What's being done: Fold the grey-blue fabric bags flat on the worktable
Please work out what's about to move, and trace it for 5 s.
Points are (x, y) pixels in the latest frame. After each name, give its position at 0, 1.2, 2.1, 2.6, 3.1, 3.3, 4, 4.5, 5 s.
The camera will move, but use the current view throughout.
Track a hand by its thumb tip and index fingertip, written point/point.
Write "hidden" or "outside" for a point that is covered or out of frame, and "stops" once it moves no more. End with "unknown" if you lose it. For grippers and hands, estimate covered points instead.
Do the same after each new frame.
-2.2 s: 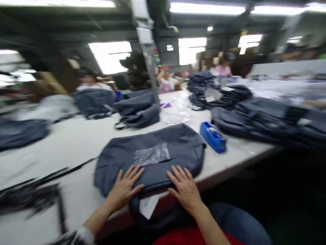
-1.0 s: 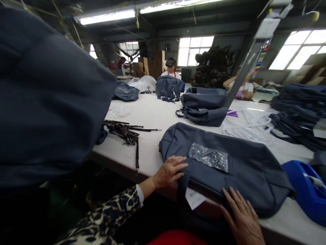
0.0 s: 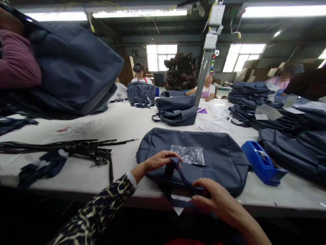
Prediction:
grey-blue fabric bag with white tags: (193, 159) (194, 155) (188, 147) (184, 146) (196, 157) (193, 159) (193, 158) stops
left hand: (178, 160)/(182, 162) (189, 155)/(185, 150) (187, 147)/(186, 147) (191, 148)/(191, 151) (187, 146)/(185, 149) (189, 147)/(185, 148) (185, 147)/(185, 150) (180, 172)/(178, 167) (174, 157)/(170, 157)

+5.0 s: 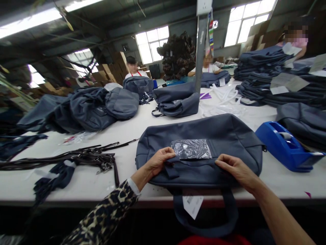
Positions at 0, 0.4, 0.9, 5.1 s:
grey-blue fabric bag with white tags: (200, 150) (200, 151) (198, 152) (191, 151)
right hand: (216, 160)/(220, 166) (199, 167)/(196, 163) (196, 160)/(196, 162) unknown

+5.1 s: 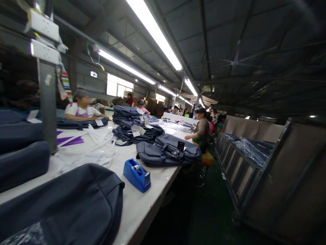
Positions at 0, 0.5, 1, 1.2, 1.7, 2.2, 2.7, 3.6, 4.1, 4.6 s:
grey-blue fabric bag with white tags: (53, 218) (53, 218) (53, 218) (53, 218) (53, 218) outside outside outside outside outside

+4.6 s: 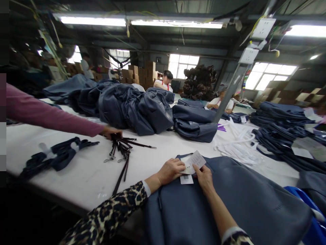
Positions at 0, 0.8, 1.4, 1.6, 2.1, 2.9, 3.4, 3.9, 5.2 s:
grey-blue fabric bag with white tags: (223, 206) (223, 206) (223, 206) (223, 206) (223, 206) (221, 203) (232, 196) (231, 185) (221, 186)
left hand: (184, 173)/(186, 170) (174, 170)/(177, 164) (188, 195)/(196, 184) (186, 195)/(196, 182) (221, 199)/(225, 189) (224, 207)/(223, 198) (251, 239)/(277, 239) (253, 243)/(274, 236) outside
right hand: (193, 164)/(192, 164) (178, 184)/(179, 174) (240, 201)/(239, 185) (250, 218)/(256, 203) (232, 221)/(244, 212) outside outside outside outside

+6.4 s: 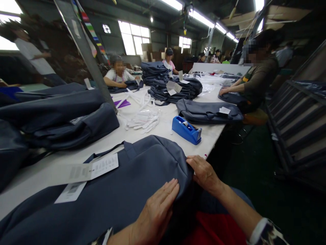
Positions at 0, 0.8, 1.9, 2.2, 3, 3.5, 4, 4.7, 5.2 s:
grey-blue fabric bag with white tags: (108, 195) (110, 193) (107, 212) (110, 213) (109, 216) (117, 193) (116, 194) (114, 216) (118, 210)
left hand: (167, 204)/(180, 187) (180, 211)/(186, 184) (167, 222)/(181, 200) (181, 202)/(179, 195) (175, 200)/(176, 180) (170, 192)/(180, 180) (166, 196)/(179, 186) (173, 205)/(181, 189) (185, 214)/(188, 193)
right hand: (189, 171)/(186, 166) (192, 168)/(193, 172) (193, 174)/(189, 166) (188, 175)/(186, 169) (188, 176)/(184, 174) (184, 170)/(177, 155) (184, 170)/(179, 158) (188, 178)/(188, 180) (197, 181)/(197, 187)

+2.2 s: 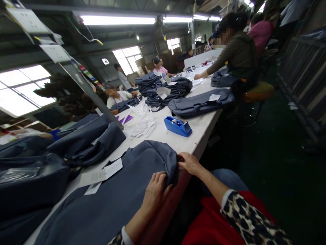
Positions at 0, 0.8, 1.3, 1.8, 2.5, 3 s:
grey-blue fabric bag with white tags: (116, 194) (114, 195) (119, 181) (119, 183) (118, 195) (122, 193)
left hand: (169, 183)/(168, 178) (164, 182)/(163, 167) (160, 177)/(165, 166) (160, 181)/(166, 171) (163, 185)/(166, 172) (176, 192)/(175, 176)
right hand: (178, 162)/(176, 158) (176, 163)/(174, 162) (173, 159)/(165, 149) (175, 159)/(167, 150) (179, 165)/(178, 167) (184, 166)/(186, 170)

